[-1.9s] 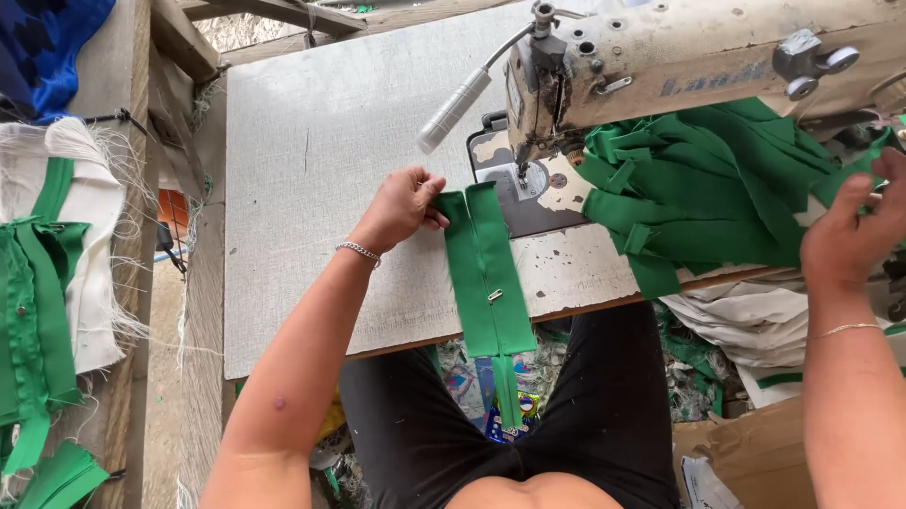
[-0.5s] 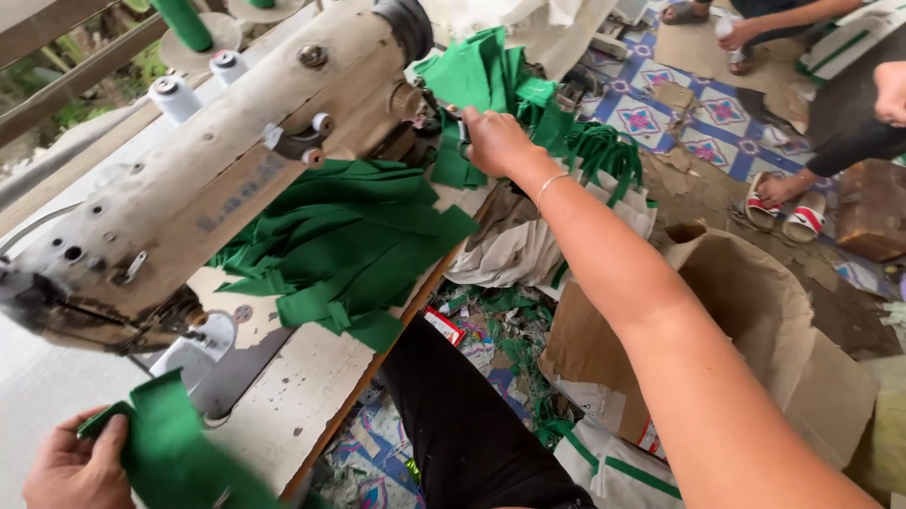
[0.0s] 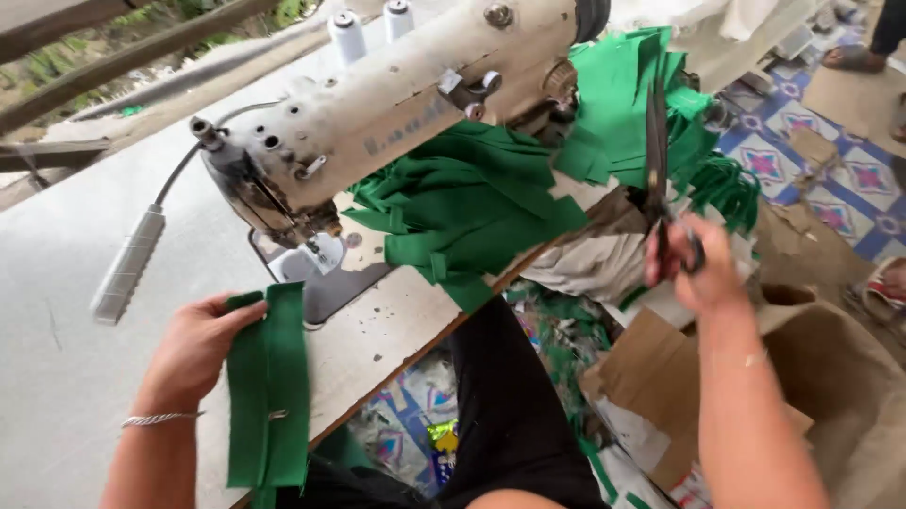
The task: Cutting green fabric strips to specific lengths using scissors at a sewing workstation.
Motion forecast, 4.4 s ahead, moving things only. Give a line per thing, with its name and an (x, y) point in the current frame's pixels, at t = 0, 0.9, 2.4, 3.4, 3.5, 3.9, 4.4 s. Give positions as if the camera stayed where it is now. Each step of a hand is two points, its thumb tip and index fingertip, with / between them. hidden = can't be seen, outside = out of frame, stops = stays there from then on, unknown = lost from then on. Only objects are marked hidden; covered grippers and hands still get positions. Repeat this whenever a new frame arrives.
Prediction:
green zipper panel with metal slider: (268, 389) (285, 417) (299, 411) (253, 454) (256, 454) (253, 451) (237, 442)
black-handled scissors: (660, 195) (369, 367) (398, 332) (351, 401) (354, 401) (330, 295) (282, 281)
left hand: (263, 307)/(272, 306) (269, 319)/(268, 335) (279, 339)/(255, 311) (226, 417)/(232, 398) (229, 415)/(234, 396) (187, 409)/(196, 402) (196, 399)/(184, 384)
right hand: (679, 219)/(658, 243) (411, 399)/(422, 409) (412, 384)/(432, 381) (386, 449)/(406, 446) (391, 446)/(406, 443) (353, 351)/(379, 318) (256, 462)/(242, 378)

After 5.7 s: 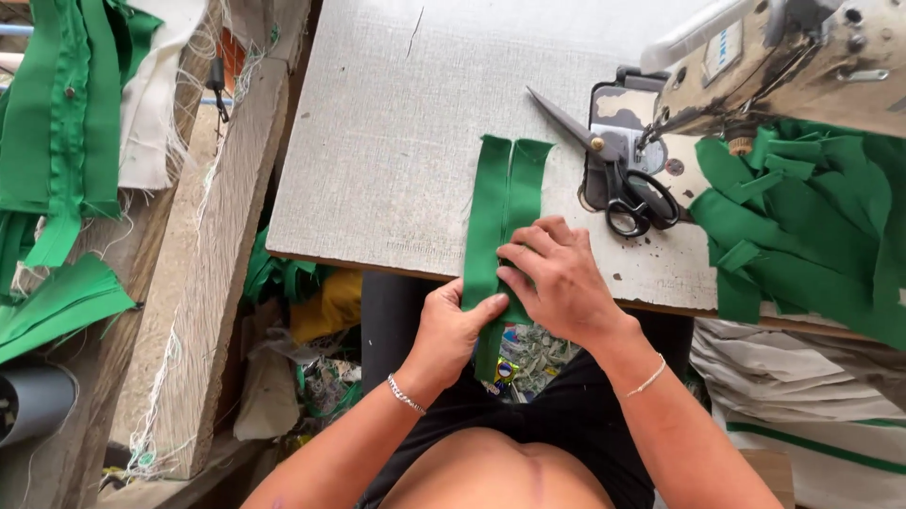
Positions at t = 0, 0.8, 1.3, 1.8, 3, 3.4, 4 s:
green zipper panel with metal slider: (501, 233) (473, 209) (462, 221) (300, 243) hidden hidden hidden
left hand: (510, 289)/(501, 288) (372, 317)/(377, 317) (396, 288)/(401, 300) (227, 251)/(233, 240) unknown
right hand: (501, 265)/(501, 254) (488, 223)/(491, 172) (490, 246)/(484, 181) (492, 226)/(508, 146) (478, 237)/(488, 181) (559, 225)/(566, 223) (705, 217)/(735, 200)

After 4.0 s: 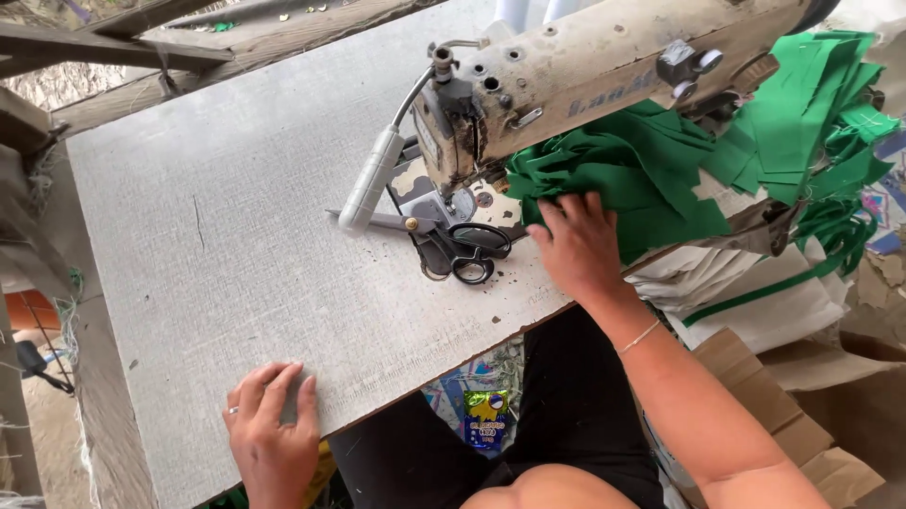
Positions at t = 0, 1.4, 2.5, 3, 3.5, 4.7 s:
left hand: (309, 380)/(297, 367) (320, 376)/(306, 366) (390, 459)/(389, 475) (370, 501)/(385, 486) outside/(370, 496) (410, 455)/(397, 446)
right hand: (530, 229)/(542, 202) (552, 222)/(552, 210) unknown

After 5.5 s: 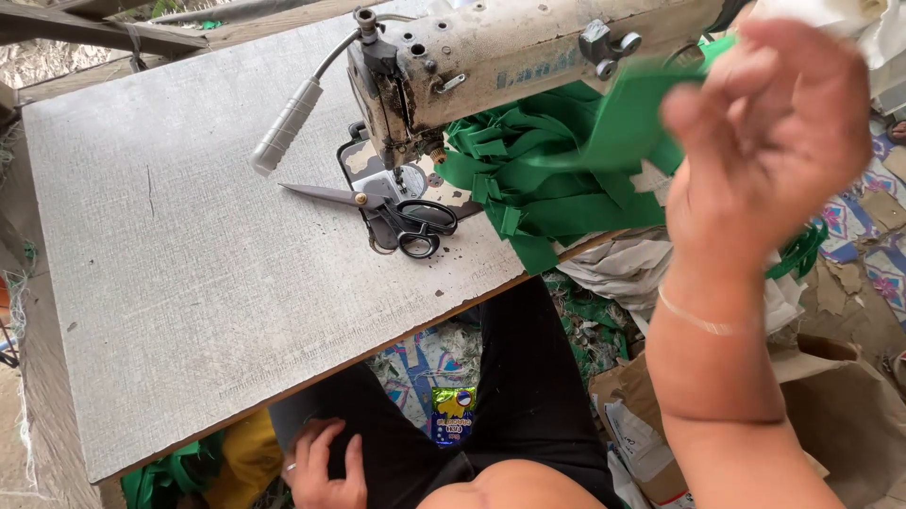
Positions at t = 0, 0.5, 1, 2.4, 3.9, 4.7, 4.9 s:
plain green fabric strip: (623, 120) (404, 392) (390, 388) hidden (344, 331) (463, 395) (460, 382)
green strip with zipper tape: hidden hidden hidden hidden hidden (372, 339) (398, 304)
left hand: (356, 433)/(344, 423) (401, 382)/(400, 372) (367, 385)/(367, 384) (160, 423)/(160, 421) (92, 504)/(94, 508) (367, 293)/(377, 257) (401, 256)/(397, 248)
right hand: (672, 97)/(726, 57) (419, 376)/(424, 353) (419, 393)/(415, 355) (326, 468)/(320, 460) (292, 278)/(307, 281) (441, 360)/(440, 358) (446, 337)/(445, 336)

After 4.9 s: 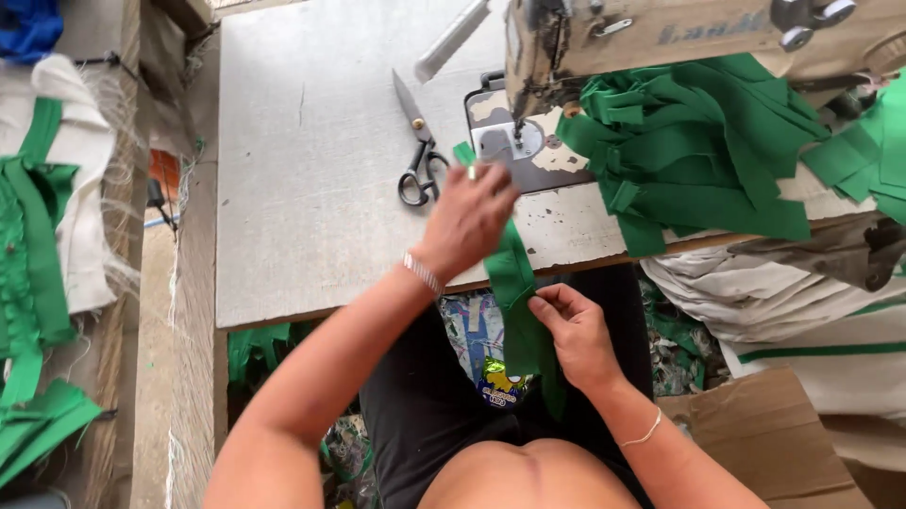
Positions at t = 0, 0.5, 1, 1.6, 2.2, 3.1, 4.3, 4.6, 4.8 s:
plain green fabric strip: (535, 344) (537, 375) (563, 296) (553, 331) (525, 307) (505, 254) (501, 291) (498, 325) (501, 316)
green strip with zipper tape: (503, 247) (482, 248) (470, 226) stops
left hand: (510, 207)/(508, 199) (496, 238)/(484, 213) (560, 312)/(549, 272) (563, 346)/(549, 317) (465, 373)/(451, 340) (435, 177)/(438, 173) (469, 337)/(458, 315) (487, 291)/(487, 282) (486, 285)/(485, 278)
right hand: (532, 297)/(530, 297) (541, 349)/(536, 349) (570, 281)/(570, 274) (570, 300)/(569, 298) (624, 251)/(633, 235) (558, 354)/(551, 336) (511, 252)/(517, 234) (503, 298)/(507, 275) (510, 296)/(505, 290)

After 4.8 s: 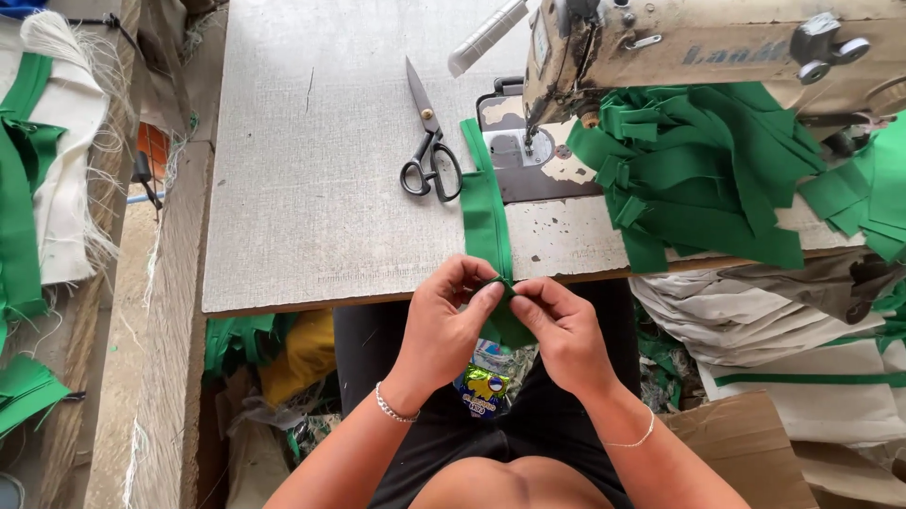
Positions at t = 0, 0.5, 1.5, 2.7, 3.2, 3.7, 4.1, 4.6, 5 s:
plain green fabric strip: (507, 320) (564, 359) (524, 297) (520, 254) (523, 250) (533, 253) (537, 252) (557, 290) (553, 375)
left hand: (496, 286)/(495, 279) (512, 296)/(525, 270) (499, 212)/(502, 205) (494, 171)/(491, 177) (495, 167)/(492, 168) (494, 158)/(512, 153) (497, 165)/(506, 137) (553, 293)/(562, 272) (539, 391)/(536, 376)
right hand: (516, 300)/(511, 294) (527, 297)/(514, 312) (508, 316)/(495, 309) (529, 330)/(534, 302) (529, 331)/(534, 305) (550, 335)/(551, 310) (592, 331)/(586, 308) (560, 364)/(578, 310) (549, 371)/(542, 367)

